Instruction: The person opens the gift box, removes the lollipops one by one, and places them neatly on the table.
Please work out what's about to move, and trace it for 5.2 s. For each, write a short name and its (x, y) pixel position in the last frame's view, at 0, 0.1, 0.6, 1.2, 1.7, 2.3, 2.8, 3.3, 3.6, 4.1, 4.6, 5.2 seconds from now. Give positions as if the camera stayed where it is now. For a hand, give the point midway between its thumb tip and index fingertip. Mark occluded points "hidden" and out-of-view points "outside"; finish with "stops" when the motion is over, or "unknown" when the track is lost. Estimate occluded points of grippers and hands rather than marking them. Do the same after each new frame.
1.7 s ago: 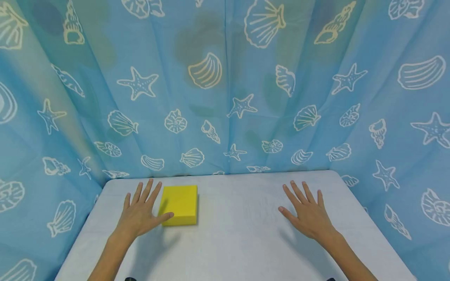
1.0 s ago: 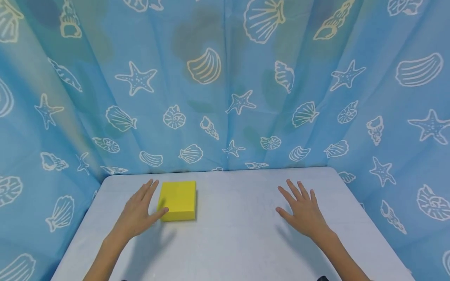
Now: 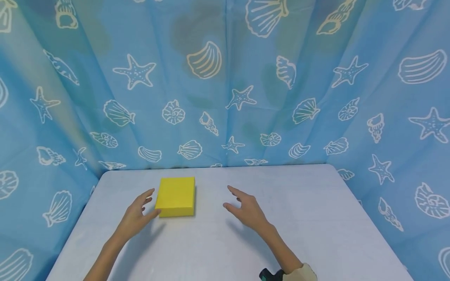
yellow box lid: (176, 194) (176, 194) (176, 194) (176, 194) (176, 194) (179, 194) (185, 196) (191, 197) (194, 198) (201, 200) (212, 202) (221, 204)
yellow box base: (176, 213) (176, 213) (176, 213) (176, 213) (177, 213) (181, 214) (187, 216) (193, 217) (196, 217) (203, 218) (214, 219) (224, 220)
left hand: (164, 198) (163, 197) (166, 198) (168, 199) (169, 200) (172, 201) (177, 202) (183, 203) (186, 204) (193, 206) (203, 208) (211, 210)
right hand: (229, 194) (223, 194) (204, 194) (195, 195) (195, 196) (199, 197) (204, 198) (211, 199) (214, 200) (221, 203) (232, 205) (240, 207)

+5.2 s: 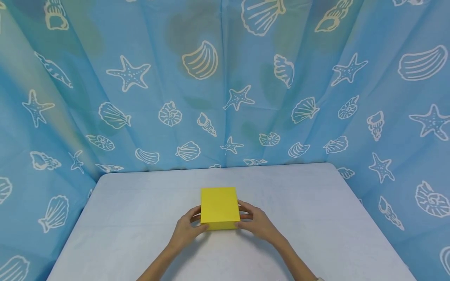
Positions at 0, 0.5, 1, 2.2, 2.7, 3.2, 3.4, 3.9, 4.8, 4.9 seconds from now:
yellow box lid: (219, 205) (225, 205) (227, 205) (227, 203) (226, 191) (231, 184) (239, 185) (256, 188) (279, 197) (280, 198)
yellow box base: (221, 226) (228, 225) (226, 212) stops
left hand: (210, 211) (216, 211) (216, 210) (217, 208) (215, 196) (221, 191) (227, 193) (244, 196) (266, 201) (267, 202)
right hand: (239, 208) (244, 208) (245, 208) (245, 205) (245, 194) (250, 189) (256, 189) (273, 193) (295, 200) (296, 201)

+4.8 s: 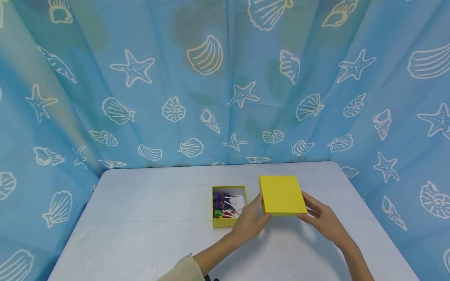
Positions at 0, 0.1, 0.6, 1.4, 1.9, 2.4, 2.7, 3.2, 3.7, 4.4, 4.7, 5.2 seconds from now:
yellow box lid: (283, 195) (283, 196) (290, 202) (304, 203) (316, 204) (323, 206) (325, 207) (329, 209) stops
left hand: (269, 199) (270, 200) (275, 206) (290, 207) (302, 210) (309, 211) (311, 212) (314, 214) (313, 214) (317, 214) (319, 218) (307, 215)
right hand: (298, 199) (299, 200) (306, 205) (318, 206) (329, 208) (336, 211) (338, 211) unknown

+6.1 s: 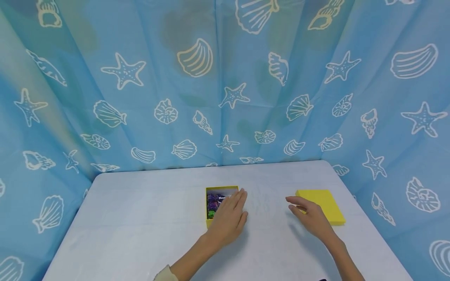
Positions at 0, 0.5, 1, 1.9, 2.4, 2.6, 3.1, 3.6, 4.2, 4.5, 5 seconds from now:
left hand: (249, 199) (230, 196) (215, 195) (213, 196) stops
right hand: (288, 200) (269, 198) (253, 198) (231, 196) (223, 194) (221, 195) (219, 196) (217, 195) (217, 193) stops

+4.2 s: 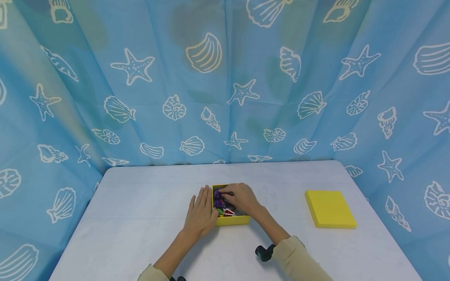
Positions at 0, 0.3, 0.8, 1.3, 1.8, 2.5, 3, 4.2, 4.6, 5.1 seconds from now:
purple lollipop: (219, 194) (219, 194) (217, 193) (216, 190) (229, 180) (264, 191) (263, 191) (259, 192) stops
right hand: (224, 191) (224, 190) (223, 189) (223, 186) (235, 179) (267, 188) (266, 190) (261, 190) stops

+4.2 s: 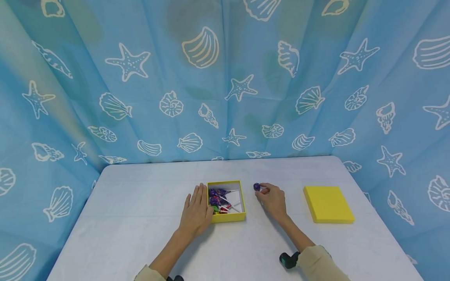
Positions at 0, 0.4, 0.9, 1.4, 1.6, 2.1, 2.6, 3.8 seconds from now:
right hand: (259, 187) (260, 187) (260, 187) (260, 186) (261, 184) (241, 187) (226, 193) (217, 198)

